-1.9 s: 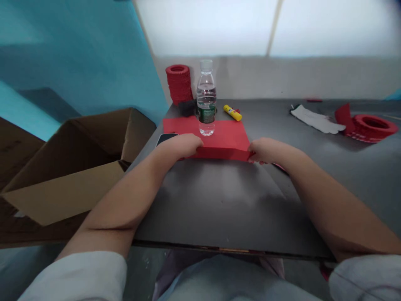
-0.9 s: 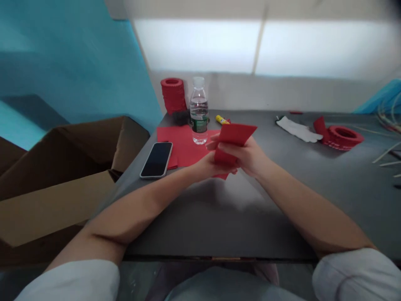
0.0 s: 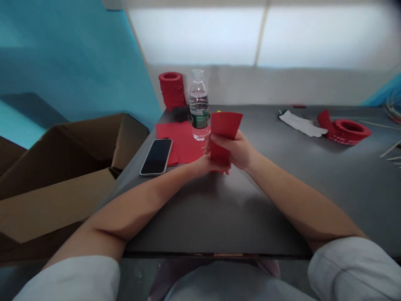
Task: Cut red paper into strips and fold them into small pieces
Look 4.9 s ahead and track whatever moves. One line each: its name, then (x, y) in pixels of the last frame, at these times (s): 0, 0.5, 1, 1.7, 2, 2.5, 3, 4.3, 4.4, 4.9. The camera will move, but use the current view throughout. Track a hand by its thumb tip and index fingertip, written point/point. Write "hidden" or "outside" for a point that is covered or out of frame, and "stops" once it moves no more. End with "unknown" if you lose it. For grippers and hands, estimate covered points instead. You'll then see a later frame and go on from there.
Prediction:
stack of red paper strips: (221, 145) (222, 147) (223, 149) (226, 148) (230, 146) (231, 153) (233, 157) (217, 148) (224, 148) (228, 152)
left hand: (231, 169)/(230, 168) (233, 164)/(232, 166) (235, 164)/(233, 171) (235, 167)/(234, 167) (237, 173)/(229, 175) (241, 181)/(239, 180) (244, 176)/(233, 180) (229, 141)/(234, 152) (238, 158)/(238, 159) (238, 173)/(240, 169)
right hand: (213, 135)/(209, 138) (216, 133)/(212, 138) (214, 138)/(207, 141) (217, 135)/(213, 142) (220, 131)/(216, 136) (224, 128)/(219, 136) (221, 134)/(216, 144) (236, 117)/(233, 113) (238, 114)/(234, 100) (224, 133)/(214, 134)

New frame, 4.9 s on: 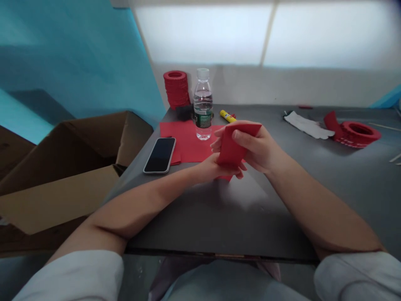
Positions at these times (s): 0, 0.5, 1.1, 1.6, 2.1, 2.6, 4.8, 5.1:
stack of red paper strips: (232, 152) (234, 150) (235, 155) (235, 153) (237, 154) (234, 154) (236, 153) (240, 156)
left hand: (242, 174)/(244, 169) (240, 173)/(243, 170) (249, 178)/(237, 177) (244, 177)/(238, 177) (246, 180)/(239, 181) (245, 176)/(235, 181) unknown
right hand: (230, 133)/(219, 134) (245, 112)/(227, 132) (232, 129)/(220, 144) (229, 129)/(226, 141) (232, 128)/(224, 145) (226, 135)/(219, 146) (227, 136)/(220, 152) (241, 125)/(226, 135)

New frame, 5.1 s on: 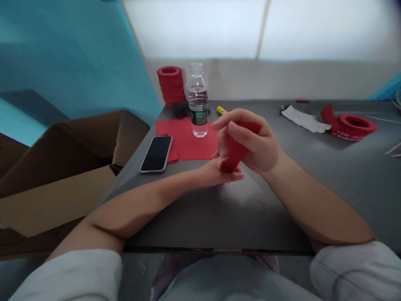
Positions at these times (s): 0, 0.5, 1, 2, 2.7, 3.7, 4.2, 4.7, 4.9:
stack of red paper strips: (234, 152) (237, 151) (237, 151) (232, 151) (215, 147) (207, 151) (208, 152) (211, 160) (210, 160)
left hand: (246, 178)/(235, 178) (246, 178)/(235, 179) (248, 181)/(231, 180) (250, 174)/(239, 175) (210, 122)/(230, 141) (212, 126)/(218, 137) unknown
right hand: (231, 119)/(217, 131) (233, 110)/(211, 134) (244, 99)/(216, 135) (238, 101)/(218, 125) (234, 120)/(228, 124) (214, 142)/(214, 149) (212, 140)/(218, 145) (221, 141)/(222, 146) (221, 142)/(224, 147)

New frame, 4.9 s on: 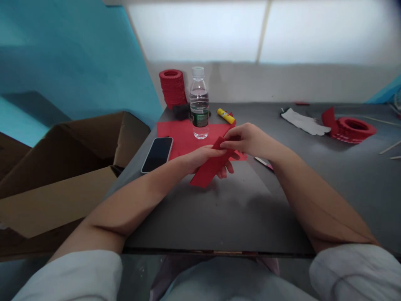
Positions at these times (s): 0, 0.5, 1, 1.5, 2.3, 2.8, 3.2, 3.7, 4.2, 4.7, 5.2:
stack of red paper strips: (211, 162) (218, 155) (221, 142) (225, 150) (226, 161) (224, 162) (224, 162) (225, 164) (226, 164) stops
left hand: (230, 150)/(236, 159) (226, 152)/(227, 150) (219, 143)/(222, 137) (219, 150)/(222, 145) (222, 165)/(222, 159) (221, 164)/(219, 162) (220, 164)/(218, 162) (221, 167)/(220, 165) (220, 166)/(221, 163) (221, 166)/(221, 163) (222, 168)/(224, 159)
right hand: (222, 145)/(225, 149) (231, 137)/(240, 140) (230, 136)/(229, 136) (236, 150)/(230, 146) (232, 162)/(230, 159) (232, 164)/(227, 159) (231, 164)/(226, 162) (232, 164)/(226, 160) (234, 164)/(226, 158) (234, 165)/(226, 157) (231, 166)/(232, 169)

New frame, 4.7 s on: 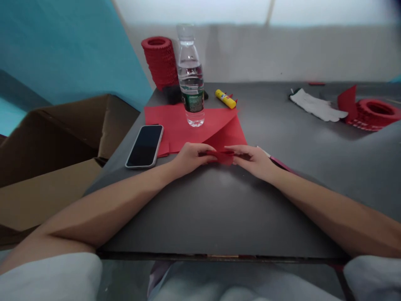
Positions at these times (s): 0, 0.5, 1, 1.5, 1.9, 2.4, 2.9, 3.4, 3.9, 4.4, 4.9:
left hand: (217, 159)/(218, 155) (219, 162)/(222, 150) (218, 157)/(220, 153) (218, 159)/(221, 155) (218, 158)/(221, 156) (219, 161)/(222, 138) (220, 160)/(224, 153) (219, 162)/(226, 147) (221, 162)/(228, 155) (216, 162)/(225, 152) (219, 155)/(212, 160)
right hand: (232, 158)/(224, 148) (229, 159)/(230, 162) (230, 159)/(225, 159) (231, 157)/(230, 159) (229, 159)/(227, 157) (230, 158)/(230, 160) (232, 158)/(226, 159) (230, 158)/(229, 160) (230, 158)/(229, 158) (234, 154)/(233, 155) (234, 149)/(234, 134)

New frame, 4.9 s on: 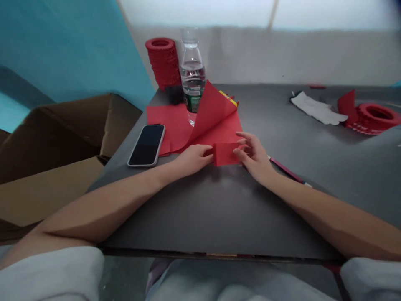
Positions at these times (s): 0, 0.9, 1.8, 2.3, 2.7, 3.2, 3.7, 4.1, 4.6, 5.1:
stack of red paper strips: (224, 154) (226, 155) (238, 125) (244, 139) (256, 153) (250, 146) (242, 142) (255, 141) (262, 149) (217, 137)
left hand: (219, 156)/(212, 161) (207, 153)/(197, 160) (267, 133)/(243, 141) (269, 151)/(258, 151) unknown
right hand: (234, 150)/(235, 135) (255, 161)/(247, 156) (264, 148)/(275, 92) (241, 150)/(271, 21) (243, 179)/(245, 50) (270, 118)/(245, 124) (242, 117)/(248, 129) (283, 117)/(270, 124) (299, 128)/(287, 128) (231, 112)/(232, 114)

